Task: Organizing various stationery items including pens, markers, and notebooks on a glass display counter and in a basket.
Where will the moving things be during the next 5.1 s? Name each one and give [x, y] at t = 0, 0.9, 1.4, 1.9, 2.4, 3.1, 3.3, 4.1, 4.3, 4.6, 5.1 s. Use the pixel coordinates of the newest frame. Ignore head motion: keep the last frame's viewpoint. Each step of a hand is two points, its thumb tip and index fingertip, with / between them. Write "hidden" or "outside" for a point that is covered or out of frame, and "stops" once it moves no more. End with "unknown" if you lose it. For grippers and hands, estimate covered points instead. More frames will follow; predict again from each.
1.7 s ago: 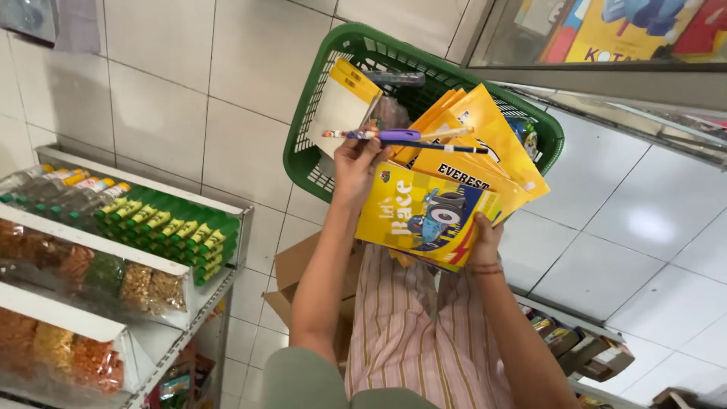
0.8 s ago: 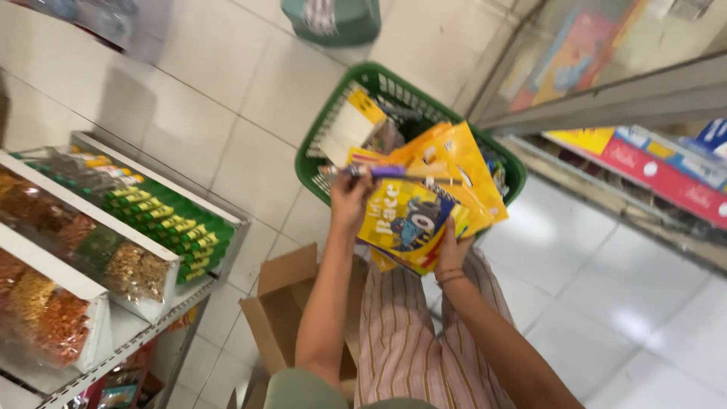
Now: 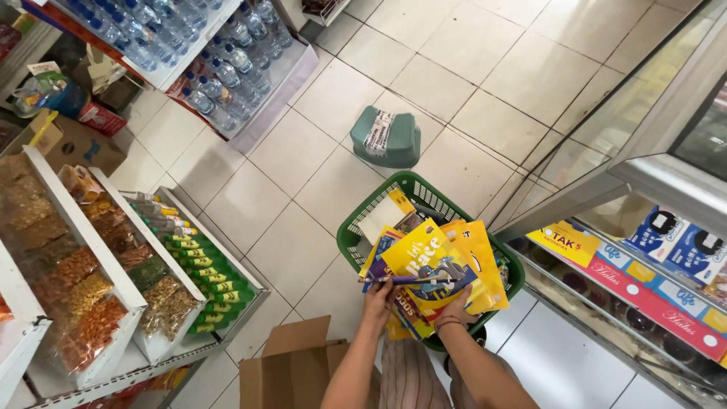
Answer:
patterned pen with purple cap: [392, 279] [395, 280] [406, 287] [452, 369] [465, 394] [589, 338] [639, 325] outside outside outside outside
dark blue pencil: [423, 281] [428, 280] [434, 285] [493, 357] [543, 384] [605, 349] [654, 333] outside outside outside outside
clear yellow pen: hidden [433, 271] [441, 274] hidden hidden [591, 315] [626, 305] outside outside outside outside
left hand: [390, 279]/[392, 275] [388, 280]/[389, 275] [399, 289]/[397, 283] [438, 330]/[438, 325] [432, 319]/[449, 338] [533, 366]/[518, 362] [569, 353]/[547, 350] outside outside outside outside
right hand: [472, 284]/[474, 314] [442, 303]/[429, 318] [466, 275]/[437, 268] [521, 320]/[505, 309] [567, 372]/[538, 347] [570, 308]/[550, 283] [607, 292]/[580, 276] outside outside outside outside

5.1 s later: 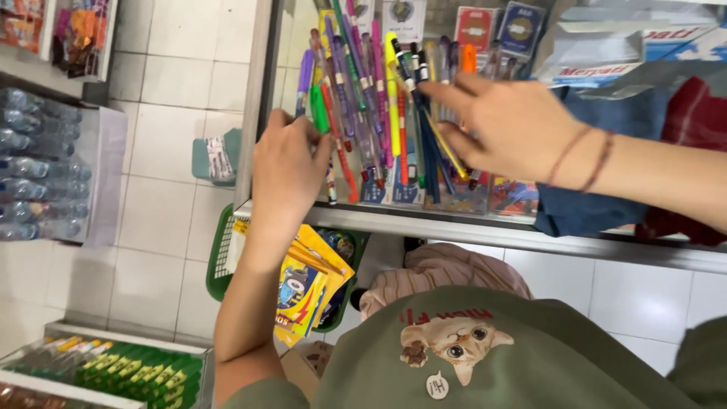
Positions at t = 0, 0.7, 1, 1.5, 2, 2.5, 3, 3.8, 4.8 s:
patterned pen with purple cap: [302, 97] [305, 149] stops
dark blue pencil: [425, 123] [396, 156] [396, 156] [396, 156] [396, 156] [411, 195] [434, 211] stops
clear yellow pen: [432, 119] [411, 128] [421, 153] [421, 153] [421, 153] [423, 169] [407, 207] stops
clear yellow pen: [432, 62] [432, 62] [432, 62] [432, 62] [432, 62] [448, 159] [478, 161] [467, 165] [535, 179]
clear pen with purple cap: [444, 62] [444, 62] [444, 62] [444, 62] [444, 62] [471, 144] [493, 160] [499, 183] [499, 183]
pen with orange cap: [468, 62] [468, 62] [468, 62] [468, 62] [468, 62] [468, 62] [509, 161] stops
left hand: [330, 140]/[314, 142] [345, 174]/[328, 134] [341, 177]/[322, 134] [349, 182]/[332, 144] [416, 187]/[446, 168] [416, 166]/[428, 161] [416, 162]/[433, 150] [491, 131]/[479, 128] [481, 125]/[482, 105]
right hand: [446, 129]/[431, 84] [436, 177]/[408, 152] [438, 155]/[412, 130] [461, 107]/[446, 60] [461, 100]/[441, 75] [450, 104]/[459, 63] [456, 106]/[451, 75] [498, 83]/[477, 48] [560, 60]/[542, 74]

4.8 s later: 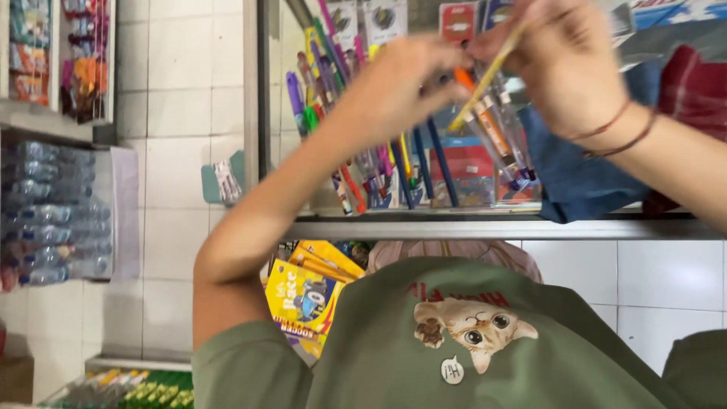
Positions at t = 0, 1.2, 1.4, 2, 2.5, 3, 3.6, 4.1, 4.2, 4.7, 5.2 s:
clear yellow pen: [404, 153] [427, 102] [490, 101] [528, 77] [533, 76] [554, 82] [538, 82] [515, 75] [525, 77] [598, 8] outside
clear yellow pen: [491, 70] [525, 98] [504, 95] [536, 75] [544, 67] [565, 73] [547, 71] [529, 70] [538, 61] outside outside
clear pen with green cap: [426, 156] [426, 156] [426, 156] [424, 129] [530, 69] [564, 69] [557, 69] [544, 60] [556, 48] outside hidden
clear pen with purple cap: [491, 145] [491, 145] [491, 145] [491, 145] [491, 145] [486, 148] [478, 162] [520, 55] [526, 55] hidden hidden
left hand: [465, 94]/[463, 75] [441, 42]/[432, 52] [486, 28]/[481, 44] [427, 60]/[420, 35] [499, 6]/[488, 16] [454, 122]/[458, 108] [431, 141]/[438, 130] [481, 13]/outside outside [571, 21]/outside outside
right hand: [526, 17]/[511, 32] [519, 58]/[510, 63] [497, 65]/[481, 52] [532, 33]/[515, 33] [522, 48]/[512, 64] [546, 46]/[538, 64] [514, 55]/[505, 73] [497, 47]/[472, 70] [507, 30]/[478, 57] [519, 54]/[522, 39] [534, 39]/outside

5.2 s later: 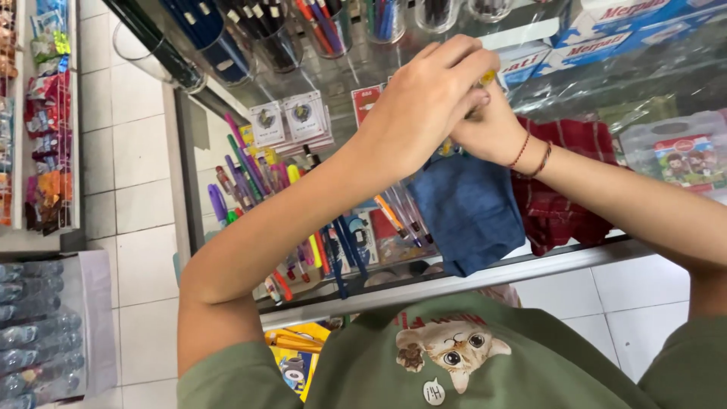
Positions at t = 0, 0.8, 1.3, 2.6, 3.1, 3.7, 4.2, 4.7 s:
clear yellow pen: [477, 97] outside outside outside hidden hidden hidden hidden
clear yellow pen: [485, 82] outside outside outside hidden hidden hidden hidden
purple gel pen: hidden hidden hidden hidden hidden [277, 191] [309, 174] [320, 108]
left hand: [481, 94]/[497, 61] [498, 62]/outside [427, 104]/[441, 56] [397, 110]/[406, 69] [323, 145]/[316, 103] [286, 218]/[264, 200] [274, 220]/[263, 196] [289, 196]/[301, 181]
right hand: [439, 117]/[447, 73] outside outside unknown

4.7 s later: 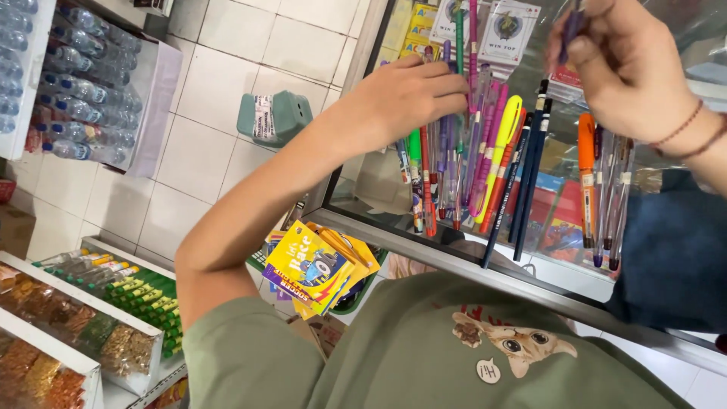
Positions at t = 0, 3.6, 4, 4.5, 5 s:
purple gel pen: [571, 28] hidden hidden hidden [598, 189]
purple gel pen: [444, 131] [719, 106] [606, 74] [607, 85] [597, 121]
purple gel pen: [446, 57] [446, 57] [446, 57] [469, 85] [575, 112]
green gel pen: [460, 57] [460, 57] [460, 57] [485, 77] [580, 164]
left hand: [436, 112]/[460, 103] [683, 91]/outside [474, 100]/[423, 98] [454, 122]/[427, 115] [552, 143]/[553, 127]
right hand: [573, 41]/[566, 25] outside [591, 127]/[562, 129] [592, 127]/[562, 130] [615, 108]/[565, 144]

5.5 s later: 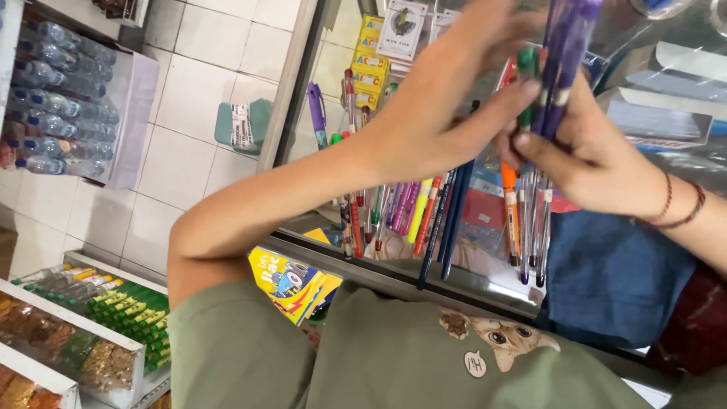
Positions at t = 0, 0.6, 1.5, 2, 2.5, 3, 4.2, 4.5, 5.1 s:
purple gel pen: [550, 68] [597, 134] [638, 94] [634, 74] [650, 57] [652, 55] [716, 62] outside [696, 64]
purple gel pen: [566, 70] [603, 130] [650, 86] [647, 65] [660, 57] [663, 53] [723, 69] outside [706, 73]
purple gel pen: [557, 62] [595, 138] [642, 97] [641, 63] [654, 46] [657, 42] outside outside [696, 51]
green gel pen: [526, 97] [591, 118] [621, 94] [596, 109] [592, 126] [591, 129] [597, 98] [602, 118] [620, 100]
pink gel pen: [441, 49] [451, 43] [425, 61] [590, 102] [613, 88] [613, 86] [625, 112] [708, 52] [636, 114]
pink gel pen: [401, 207] [401, 207] [401, 207] [401, 207] [401, 207] [405, 176] [630, 109] outside [718, 84]
red-orange gel pen: [428, 216] [428, 216] [428, 216] [428, 216] [428, 216] [428, 216] [428, 191] [432, 188] [585, 173]
left hand: [522, 95]/[566, 42] [437, 73]/[435, 45] [409, 4]/[382, 0] [507, 58]/[495, 19] [440, 89]/[435, 78] [431, 104]/[415, 86] [435, 160]/[458, 122] [434, 154]/[453, 121] [539, 113]/[573, 96]
right hand: [524, 142]/[524, 60] [672, 70]/[652, 105] [668, 17]/[647, 69] [608, 57]/[572, 78] [599, 56]/[594, 83] [603, 50]/[589, 82] [699, 29]/[664, 87] [667, 26]/[675, 26] [593, 101]/[605, 86]

